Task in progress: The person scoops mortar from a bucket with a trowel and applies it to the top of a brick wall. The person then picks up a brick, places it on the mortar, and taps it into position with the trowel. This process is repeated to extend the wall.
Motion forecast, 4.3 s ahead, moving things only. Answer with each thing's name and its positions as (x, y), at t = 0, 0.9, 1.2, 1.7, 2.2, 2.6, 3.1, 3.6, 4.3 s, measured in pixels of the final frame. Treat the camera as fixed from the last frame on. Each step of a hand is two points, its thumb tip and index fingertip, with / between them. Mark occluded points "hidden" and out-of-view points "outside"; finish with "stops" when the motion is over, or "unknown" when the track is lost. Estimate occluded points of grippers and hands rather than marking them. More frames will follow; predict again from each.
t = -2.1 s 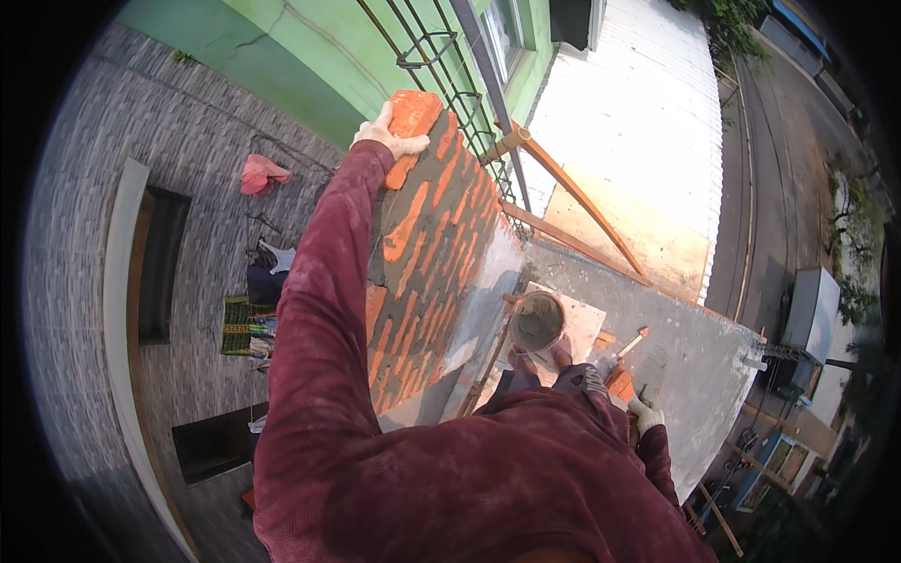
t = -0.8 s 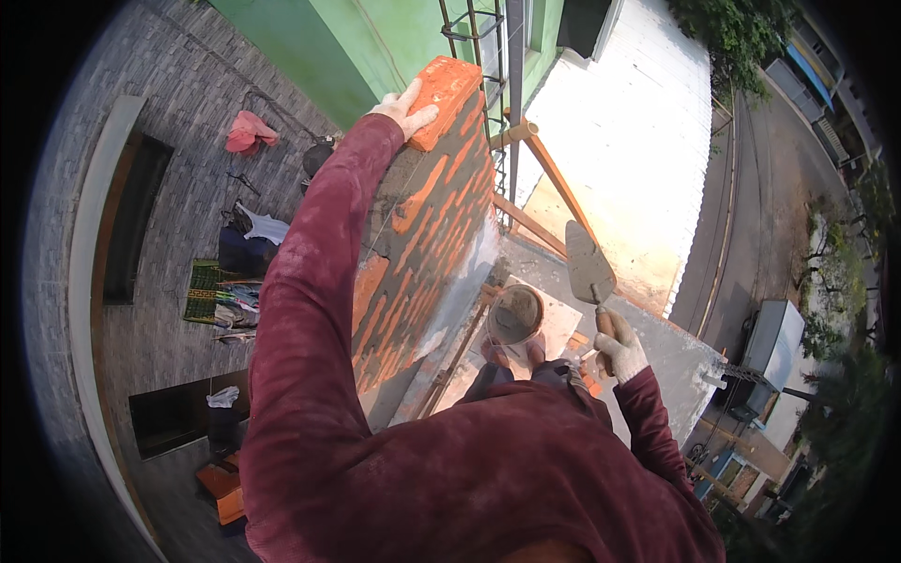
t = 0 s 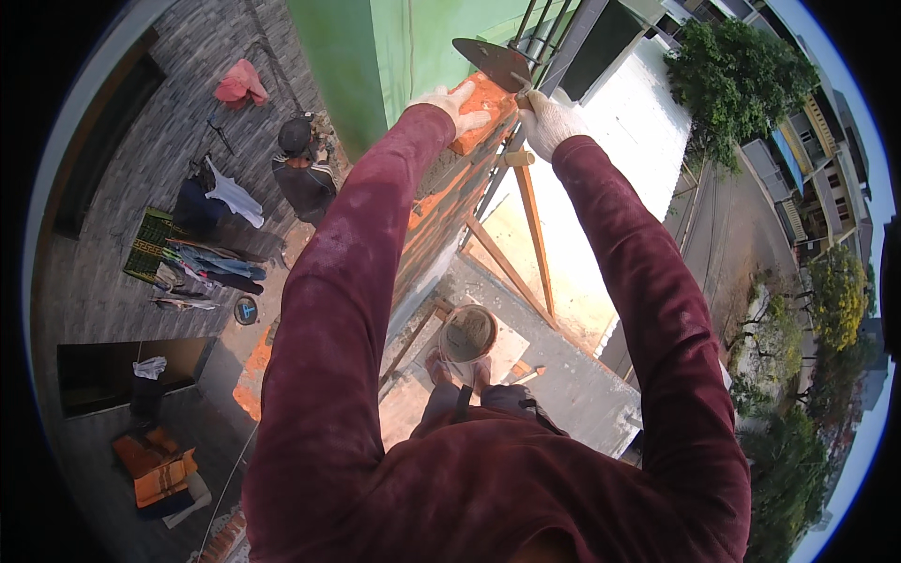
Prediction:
steel trowel with wooden handle: (503, 68) (482, 75) (481, 80) (480, 91) (483, 80) (515, 67) (511, 87) (508, 104) (496, 114)
orange clay brick: (480, 110) (468, 118) (470, 121) (474, 120) (466, 119) (477, 111) (479, 118) (488, 122) (473, 127)
left hand: (487, 116)/(466, 82) (464, 120)/(437, 94) (461, 121)/(431, 98) (461, 121)/(435, 97) (454, 120)/(430, 100) (456, 119)/(446, 99) (463, 121)/(469, 105) (469, 121)/(459, 83) (452, 123)/(437, 103)
right hand: (523, 108)/(530, 95) (516, 109)/(517, 96) (509, 114)/(508, 101) (503, 112)/(505, 106) (504, 102)/(507, 94) (518, 79)/(520, 73) (527, 51)/(522, 38) (511, 100)/(504, 90) (496, 124)/(489, 120)

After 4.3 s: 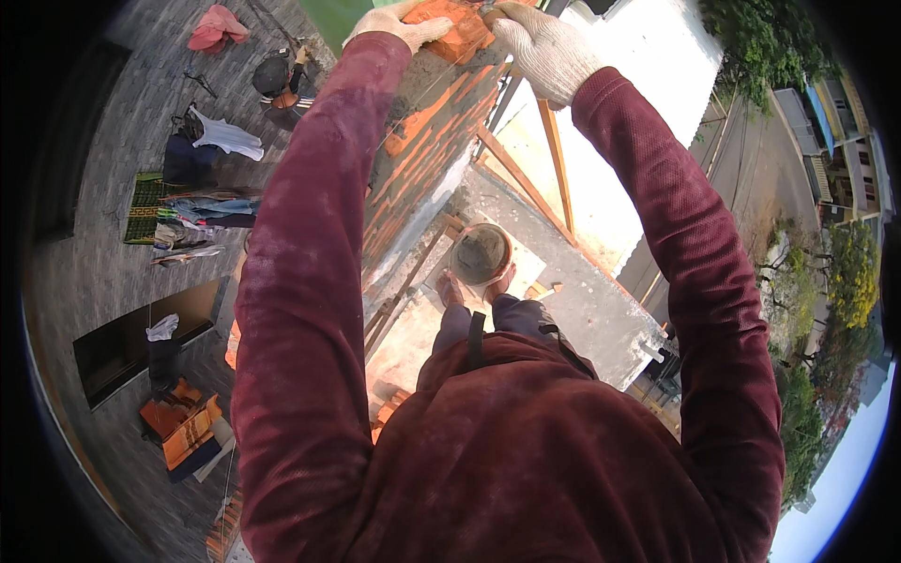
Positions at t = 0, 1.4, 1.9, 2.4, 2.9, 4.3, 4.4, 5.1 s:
steel trowel with wooden handle: (489, 11) (432, 157) (467, 173) (479, 44) outside (297, 156) (302, 160) outside
orange clay brick: (458, 28) (490, 10) (459, 11) (459, 11) (476, 6) outside outside (472, 12)
left hand: (436, 28)/(417, 7) (420, 21)/outside (171, 39)/(197, 24) (279, 73)/(286, 49) (541, 58)/(485, 5) (536, 37)/(501, 23) (536, 37)/(502, 21) (443, 32)/(437, 17)
right hand: (488, 22)/(479, 18) (383, 208)/(385, 196) (471, 285)/(449, 270) (516, 128)/(527, 100) outside (392, 96)/(357, 99) (400, 97)/(371, 92) outside

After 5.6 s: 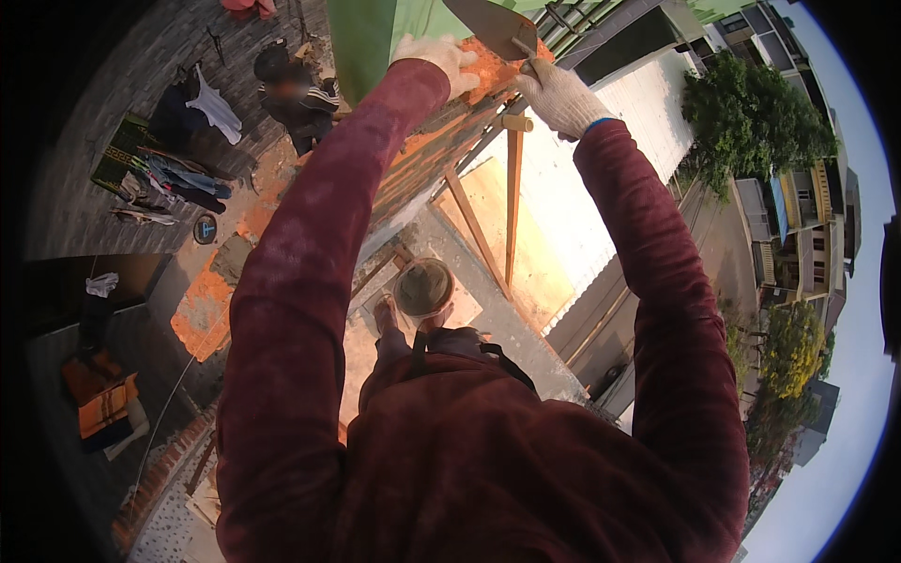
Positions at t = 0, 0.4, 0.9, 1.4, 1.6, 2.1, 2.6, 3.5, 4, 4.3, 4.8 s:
steel trowel with wooden handle: (505, 31) (561, 36) (548, 40) (535, 44) (530, 46) (504, 50) (595, 102) (472, 125) (351, 205) (405, 162) (530, 0)
orange clay brick: (493, 68) (502, 60) (500, 63) (489, 63) (486, 66) (471, 71) (494, 64) stops
left hand: (470, 74)/(470, 54) (472, 74)/(466, 54) (488, 61)/(482, 42) (457, 72)/(451, 50) (454, 74)/(450, 50) (453, 75)/(448, 48) (454, 76)/(449, 49) (437, 66)/(465, 45) (443, 59)/(460, 39) (375, 63)/(387, 34) (292, 413)/(313, 390)
right hand: (527, 58)/(536, 51) (567, 43)/(568, 38) (548, 58)/(548, 28) (545, 51)/(540, 31) (544, 62)/(543, 42) (513, 67)/(503, 58) (562, 126)/(558, 123) (476, 162)/(442, 161) (374, 241)/(338, 261) (409, 203)/(372, 222) (575, 31)/(577, 27)

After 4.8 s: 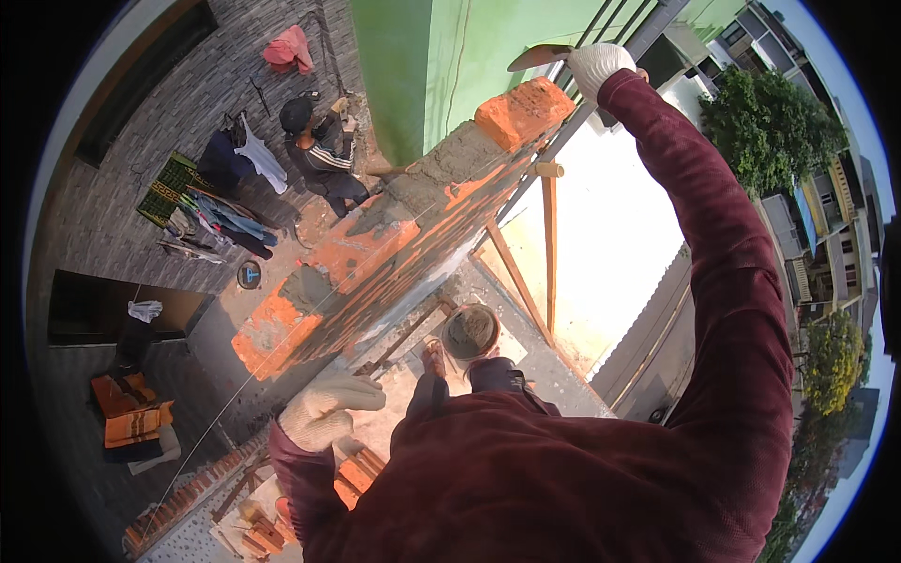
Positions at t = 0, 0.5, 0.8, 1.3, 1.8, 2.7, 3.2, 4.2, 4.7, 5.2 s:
steel trowel with wooden handle: (545, 56) (477, 93) (428, 110) (563, 175) (544, 164) (468, 339) (462, 344) (458, 353) (482, 363) (505, 209)
left hand: (356, 422)/(375, 404) (359, 426)/(369, 420) (376, 440)/(382, 440) (376, 428)/(377, 426) (416, 409)/(415, 405) (430, 455)/(420, 438) (427, 438)/(415, 419) (446, 338)/(445, 327) (399, 384)/(393, 378) (381, 406)/(374, 396)
right hand: (586, 80)/(587, 76) (495, 83)/(493, 73) (518, 99)/(498, 94) (599, 248)/(599, 224) (580, 246)/(579, 224) (465, 365)/(467, 368) (463, 359)/(465, 367) (459, 375)/(459, 374) (505, 396)/(502, 391) (581, 256)/(566, 243)

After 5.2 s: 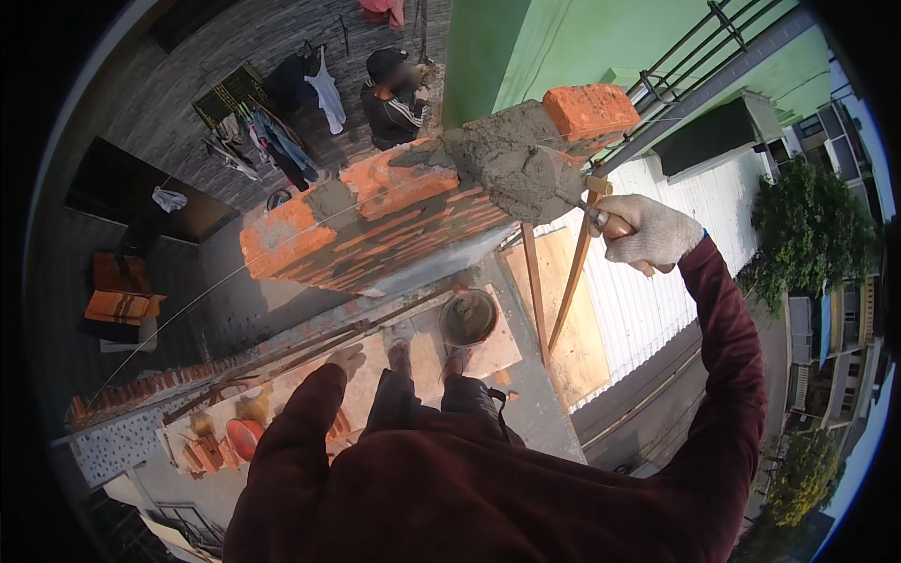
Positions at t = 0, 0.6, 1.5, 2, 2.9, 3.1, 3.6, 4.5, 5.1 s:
steel trowel with wooden handle: (546, 186) (587, 180) (515, 184) (459, 206) (570, 204) (561, 105) (474, 110) (541, 304) (475, 323)
left hand: (360, 360)/(357, 348) (346, 420)/(345, 422) (353, 406)/(351, 406) (344, 368)/(347, 364) (325, 405)/(327, 399) (338, 398)/(340, 395) (337, 391)/(342, 388) (349, 439)/(345, 431) (382, 464)/(357, 467)
right hand: (608, 254)/(597, 238) (624, 225)/(634, 230) (551, 203)/(554, 224) (497, 245)/(510, 250) (587, 255)/(593, 247) (601, 164)/(608, 148) (509, 119)/(517, 119) (545, 340)/(549, 340) (498, 344)/(504, 340)

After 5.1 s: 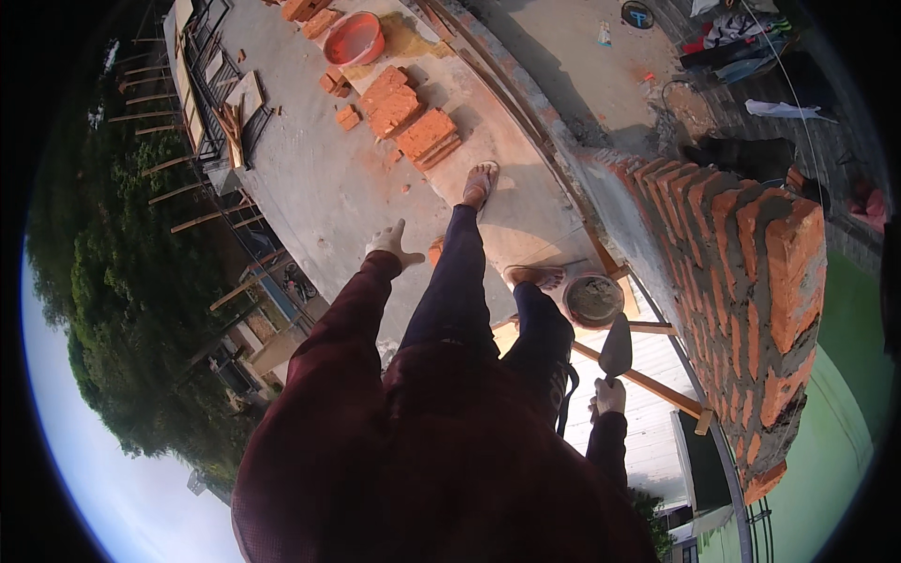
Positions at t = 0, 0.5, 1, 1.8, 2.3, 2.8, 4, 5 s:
steel trowel with wooden handle: (615, 352) (582, 380) (580, 339) (713, 449) (707, 501) (659, 549) (576, 460) (797, 487)
orange clay brick: (425, 134) (436, 124) (464, 166) (686, 440) (684, 481) (683, 520) (785, 422) (782, 436)
left hand: (422, 259)/(402, 220) (432, 156)/(417, 115) (429, 167)/(466, 181) (688, 371)/(676, 377) (693, 444)/(693, 428) (665, 510)/(726, 479) (766, 424)/(798, 430) (771, 423)/(795, 424)
right hand: (598, 381)/(601, 385) (566, 401)/(567, 407) (550, 380)/(555, 384) (666, 440)/(671, 437) (676, 480)/(680, 479) (642, 528)/(647, 517) (558, 451)/(553, 444) (796, 482)/(796, 501)

